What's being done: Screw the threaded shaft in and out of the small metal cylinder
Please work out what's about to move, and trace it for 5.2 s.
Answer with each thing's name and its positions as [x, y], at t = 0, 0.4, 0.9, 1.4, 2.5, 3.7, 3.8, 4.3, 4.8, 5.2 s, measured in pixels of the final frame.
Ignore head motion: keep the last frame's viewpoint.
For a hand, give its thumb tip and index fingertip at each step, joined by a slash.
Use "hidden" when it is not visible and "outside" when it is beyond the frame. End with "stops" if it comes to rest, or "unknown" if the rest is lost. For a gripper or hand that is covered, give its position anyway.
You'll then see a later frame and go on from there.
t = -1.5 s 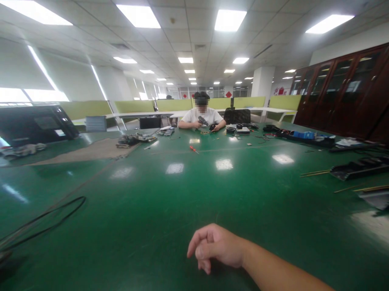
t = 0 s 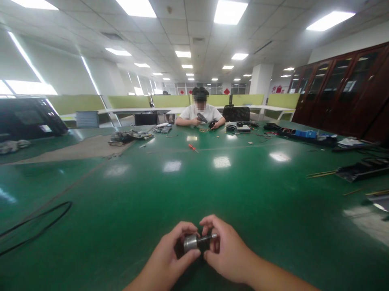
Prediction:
left hand: [198, 251]/[199, 237] [197, 245]/[199, 238] [197, 246]/[198, 242] [197, 253]/[200, 244] stops
right hand: [210, 257]/[201, 230] [209, 255]/[203, 237] [210, 255]/[201, 240] [210, 258]/[201, 248] [209, 253]/[206, 250] stops

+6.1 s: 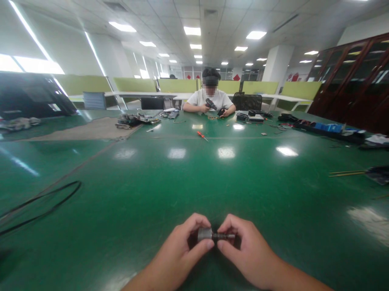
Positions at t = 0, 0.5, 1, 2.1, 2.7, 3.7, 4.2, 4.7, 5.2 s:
small metal cylinder with threaded shaft: [210, 234] [209, 234] [209, 234] [208, 233] [207, 231] [207, 230] stops
small metal coil spring: [223, 236] [223, 235] [223, 235] [224, 234] [224, 233] [227, 230] stops
left hand: [211, 241]/[210, 236] [210, 240]/[210, 235] [211, 240]/[210, 235] [209, 238]/[209, 233] [209, 238]/[209, 233] [208, 234]/[207, 231] [207, 233]/[207, 230] [207, 232]/[207, 229] [206, 230]/[205, 226]
right hand: [222, 243]/[222, 242] [222, 243]/[222, 242] [222, 243]/[222, 241] [222, 242]/[222, 240] [221, 240]/[222, 239] [223, 237]/[224, 236] stops

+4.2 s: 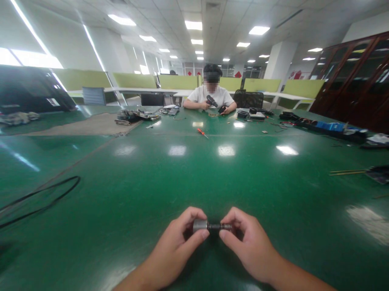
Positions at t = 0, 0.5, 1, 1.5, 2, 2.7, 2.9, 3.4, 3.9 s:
left hand: [206, 230]/[206, 227] [206, 229]/[205, 226] [204, 227]/[204, 223] [204, 225]/[203, 221] [203, 224]/[202, 222] [203, 223]/[202, 220] [201, 222]/[201, 220] [201, 220]/[201, 219] [200, 219]/[200, 218]

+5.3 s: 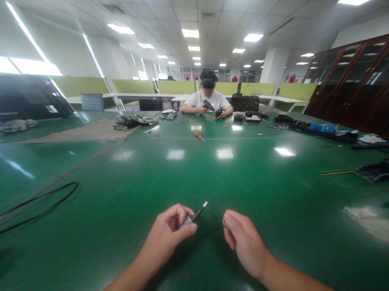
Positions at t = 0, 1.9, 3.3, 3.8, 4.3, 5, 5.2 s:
left hand: [197, 225]/[179, 228] [208, 290]/[227, 284] unknown
right hand: [226, 211]/[230, 239] outside/[212, 268] outside/[196, 287] outside/[195, 288] [207, 280]/[202, 260] [223, 245]/[213, 227] [222, 246]/[214, 232]

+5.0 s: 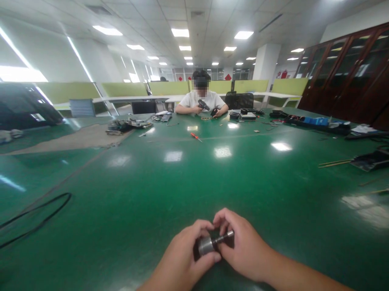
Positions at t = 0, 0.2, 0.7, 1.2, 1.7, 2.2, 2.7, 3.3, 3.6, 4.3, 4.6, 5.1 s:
left hand: [218, 258]/[218, 233] [215, 252]/[214, 240] [211, 243]/[209, 236] [207, 237]/[209, 237] [210, 250]/[211, 235] [212, 246]/[212, 237] [212, 248]/[213, 237] [212, 246]/[214, 237] [213, 248]/[214, 238] [213, 245]/[213, 237] stops
right hand: [227, 248]/[215, 230] [226, 248]/[217, 235] [221, 245]/[216, 235] [215, 249]/[215, 246] [216, 244]/[215, 244] [217, 242]/[217, 243] [218, 237]/[219, 243] [219, 238]/[221, 243] stops

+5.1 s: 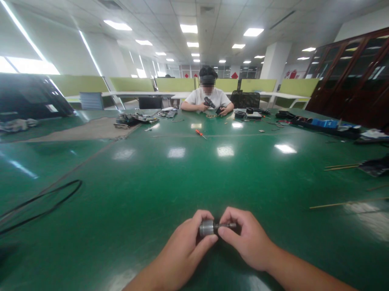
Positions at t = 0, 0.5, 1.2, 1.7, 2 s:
left hand: [215, 234]/[215, 228] [214, 235]/[214, 229] [213, 233]/[214, 226] [211, 231]/[212, 223] [210, 230]/[211, 221]

